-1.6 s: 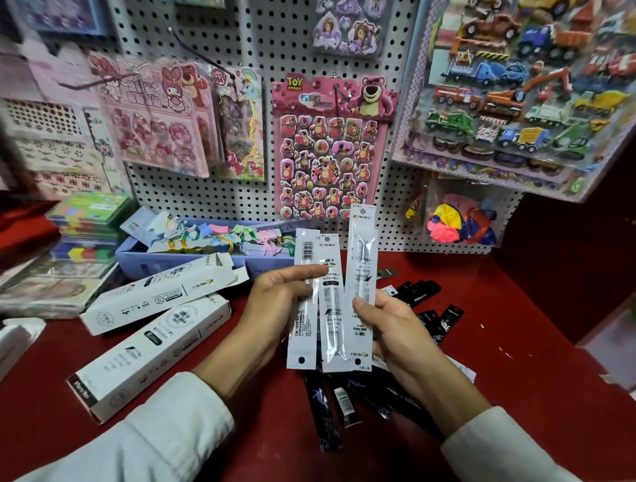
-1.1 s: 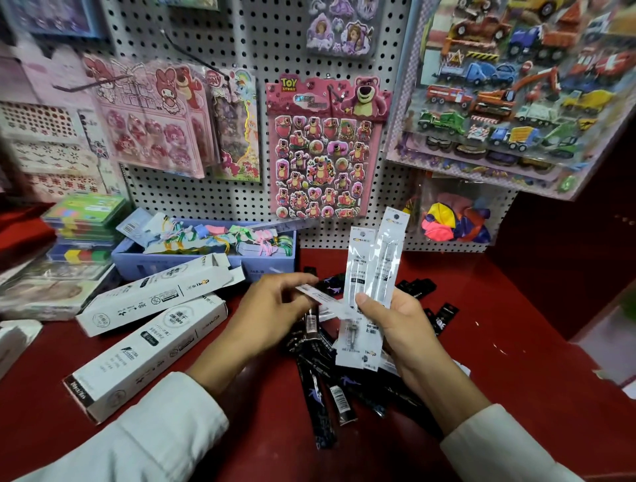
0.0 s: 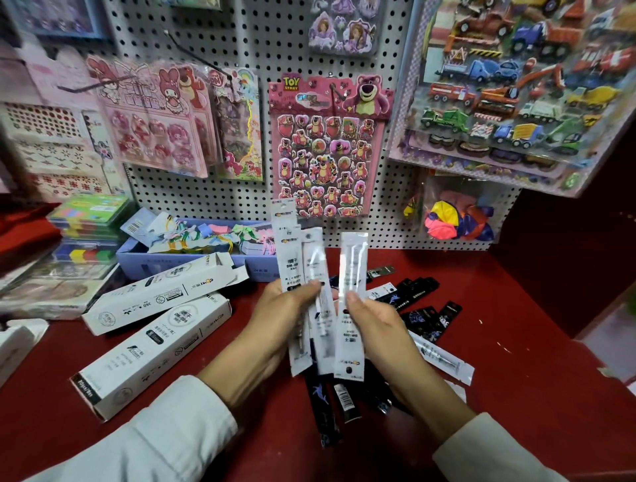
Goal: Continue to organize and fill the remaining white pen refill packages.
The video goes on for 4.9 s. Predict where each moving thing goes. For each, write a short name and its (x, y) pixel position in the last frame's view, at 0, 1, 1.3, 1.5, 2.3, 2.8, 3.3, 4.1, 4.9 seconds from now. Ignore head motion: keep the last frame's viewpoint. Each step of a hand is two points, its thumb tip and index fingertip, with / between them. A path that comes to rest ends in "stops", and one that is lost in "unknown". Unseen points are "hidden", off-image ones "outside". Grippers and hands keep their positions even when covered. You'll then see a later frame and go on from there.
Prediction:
bunch of white pen refill packets: (318, 298) (272, 298) (281, 302) (279, 303) (293, 318) (293, 311) (311, 303) (297, 300) (252, 261)
pair of white pen refill packets: (437, 356) (437, 356) (437, 356) (437, 356) (411, 362) (449, 349) (441, 290) (362, 276) hidden
left hand: (320, 286)/(328, 285) (305, 286)/(304, 281) (308, 293)/(311, 284) (307, 292)/(310, 284) (334, 299)/(321, 294) (331, 306)/(326, 297) (352, 319)/(347, 302) (332, 301)/(334, 290) (302, 273)/(284, 258)
right hand: (347, 292)/(325, 306) (345, 312)/(332, 304) (348, 319)/(328, 301) (357, 311)/(339, 308) (420, 392)/(425, 347) (440, 356)/(446, 335) (440, 319)/(454, 293) (353, 295)/(337, 302) (317, 309)/(326, 329)

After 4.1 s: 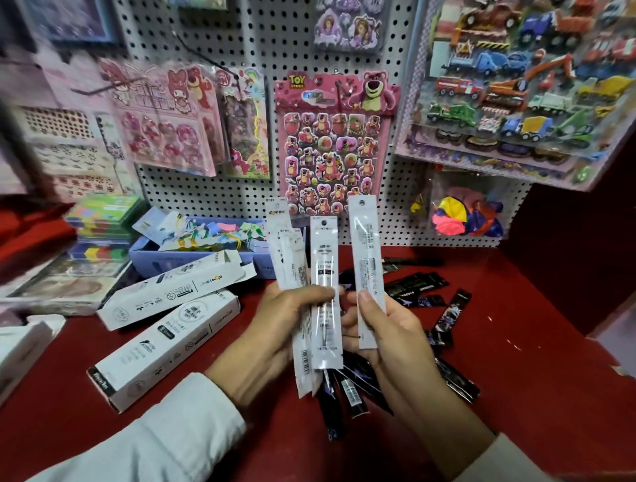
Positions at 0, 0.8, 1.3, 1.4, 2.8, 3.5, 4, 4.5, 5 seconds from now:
bunch of white pen refill packets: (303, 296) (259, 257) (274, 295) (274, 299) (261, 319) (438, 196) (399, 139) (372, 156) (359, 164)
long white paper box: (174, 288) (174, 288) (174, 288) (174, 288) (192, 229) (280, 283) (289, 279) (265, 297) (281, 297)
left hand: (339, 296)/(341, 286) (309, 269)/(290, 254) (272, 373)/(292, 357) (259, 376)/(294, 364) (230, 247)/(165, 192) (314, 305)/(291, 278) (319, 301)/(289, 280) (303, 285)/(270, 269) (316, 288)/(284, 282)
right hand: (359, 291)/(343, 298) (323, 304)/(332, 325) (269, 311)/(268, 291) (269, 301)/(264, 293) (249, 343)/(248, 328) (431, 177)/(446, 158) (330, 176)/(327, 183) (317, 193)/(315, 206) (319, 182)/(327, 202)

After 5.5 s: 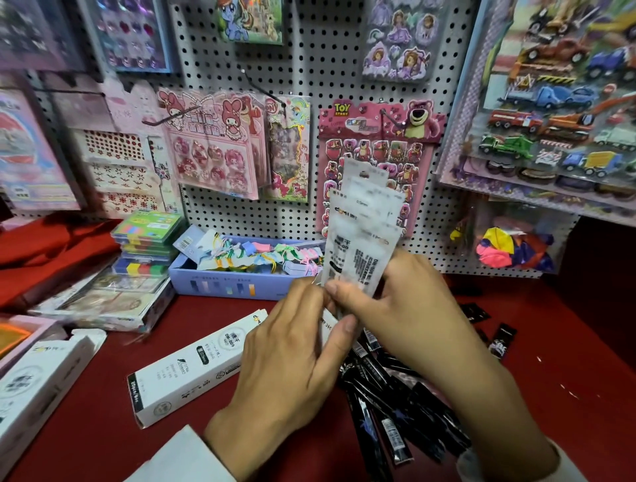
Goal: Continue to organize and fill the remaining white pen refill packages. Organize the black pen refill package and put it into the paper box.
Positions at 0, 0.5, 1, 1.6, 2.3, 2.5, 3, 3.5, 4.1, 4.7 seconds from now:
bunch of white pen refill packets: (358, 244) (346, 286) (345, 294) hidden hidden hidden hidden hidden hidden hidden
long white paper box: (328, 333) (330, 329) (339, 330) (335, 309) (329, 319) (325, 320) (334, 322) (325, 330) (211, 318) (171, 323)
long white paper box: (199, 366) (199, 366) (199, 366) (199, 366) (199, 366) (199, 366) (199, 366) (199, 366) (199, 366) (180, 363)
left hand: (354, 313)/(336, 311) (371, 333)/(327, 288) (370, 343)/(332, 278) (361, 325)/(331, 285) (356, 331)/(326, 277) (353, 334)/(323, 274) (363, 345)/(335, 285) (345, 343)/(329, 290) (210, 327)/(201, 312) (48, 369)/(42, 324)
right hand: (328, 268)/(341, 266) (351, 271)/(367, 278) (352, 295)/(361, 305) (371, 256)/(363, 241) (327, 295)/(316, 263) (328, 288)/(312, 261) (348, 282)/(335, 260) (322, 298)/(319, 259) (265, 386)/(254, 363) (212, 403)/(207, 343)

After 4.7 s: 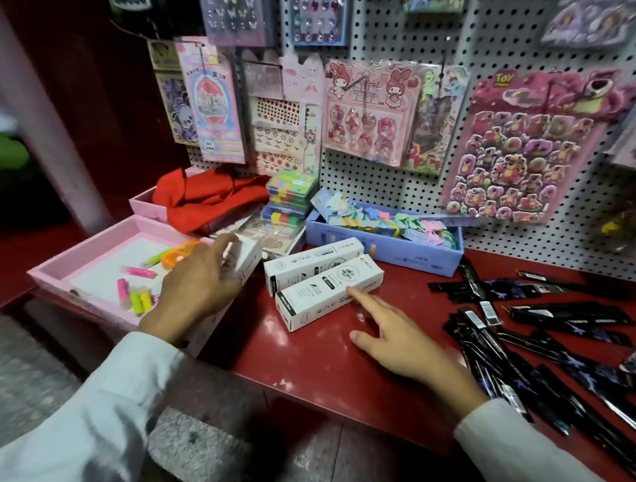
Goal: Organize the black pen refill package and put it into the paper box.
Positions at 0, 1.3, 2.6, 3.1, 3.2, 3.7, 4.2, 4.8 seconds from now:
long white paper box: (221, 288) (359, 324) stops
bunch of black pen refill packets: (507, 373) (507, 373) (585, 353) (563, 364) (571, 365) (581, 313) (491, 314) (528, 293)
left hand: (242, 274)/(238, 242) (514, 305)/(488, 270) (512, 365)/(540, 327) (507, 370)/(537, 331) (507, 370)/(530, 341) (542, 317)/(545, 303) (514, 339)/(514, 323) (502, 348)/(481, 308)
right hand: (349, 330)/(346, 282) (588, 318)/(595, 301) (635, 381)/(601, 345) (563, 381)/(534, 352) (575, 380)/(542, 351) outside (537, 381)/(512, 358) (488, 284)/(483, 292)

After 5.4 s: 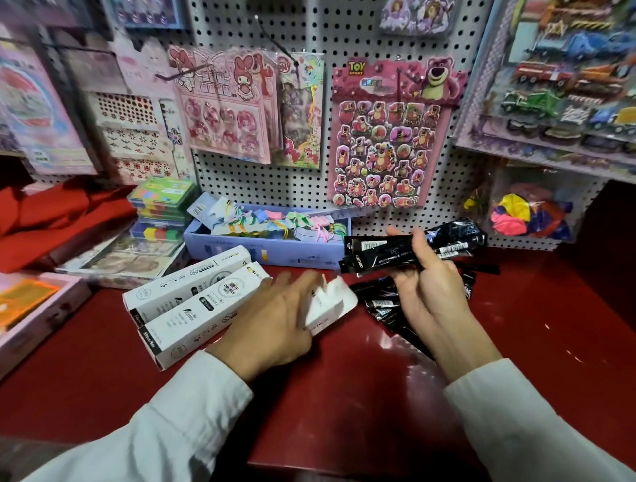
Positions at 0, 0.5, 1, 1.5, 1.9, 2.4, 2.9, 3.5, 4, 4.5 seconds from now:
long white paper box: (293, 320) (274, 293) (292, 298) (284, 310) (251, 332) (258, 333) stops
bunch of black pen refill packets: (412, 248) (410, 235) (383, 247) hidden hidden hidden hidden hidden hidden hidden
bunch of black pen refill packets: (390, 301) (390, 301) (390, 301) (390, 301) (419, 299) (443, 297) (417, 279) (376, 260) (336, 269) (360, 262)
left hand: (309, 326)/(323, 278) (321, 309)/(335, 238) (334, 304)/(337, 237) (334, 308)/(329, 250) (363, 318)/(356, 289) (421, 323)/(414, 285) (392, 304)/(390, 284) (388, 254)/(387, 257) (363, 267)/(361, 261) (378, 307)/(370, 286)
right hand: (411, 231)/(387, 240) (388, 233)/(385, 242) (391, 225)/(374, 232) (358, 276)/(357, 280) (457, 364)/(456, 348) (482, 308)/(466, 260) (442, 287)/(446, 279) (464, 307)/(457, 306) (359, 335)/(345, 277) (398, 310)/(383, 274)

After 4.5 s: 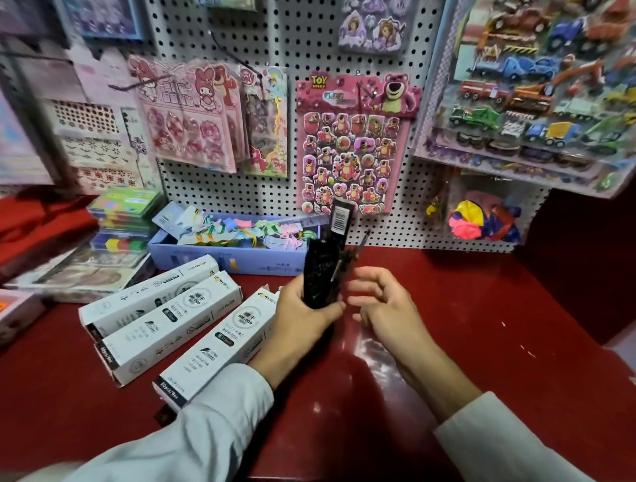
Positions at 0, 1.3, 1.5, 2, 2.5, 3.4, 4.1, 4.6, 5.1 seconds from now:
long white paper box: (221, 347) (221, 347) (221, 347) (221, 347) (221, 347) (285, 291) (312, 278) (316, 278) (310, 279)
bunch of black pen refill packets: (324, 268) (354, 311) (358, 311) (364, 329) (377, 320) (422, 256) (434, 214) (441, 190) (410, 201)
left hand: (343, 312)/(335, 292) (358, 343)/(377, 310) (357, 348)/(371, 320) (385, 364)/(388, 336) (398, 358)/(384, 366) (313, 285)/(302, 263) (329, 298)/(336, 265) (330, 296)/(320, 275) (326, 298)/(324, 267)
right hand: (362, 315)/(347, 279) (325, 305)/(333, 250) (325, 303)/(338, 256) (336, 288)/(356, 242) (371, 262)/(363, 255) (440, 240)/(423, 232) (444, 199)/(434, 196) (426, 184)/(412, 216) (386, 200)/(381, 225)

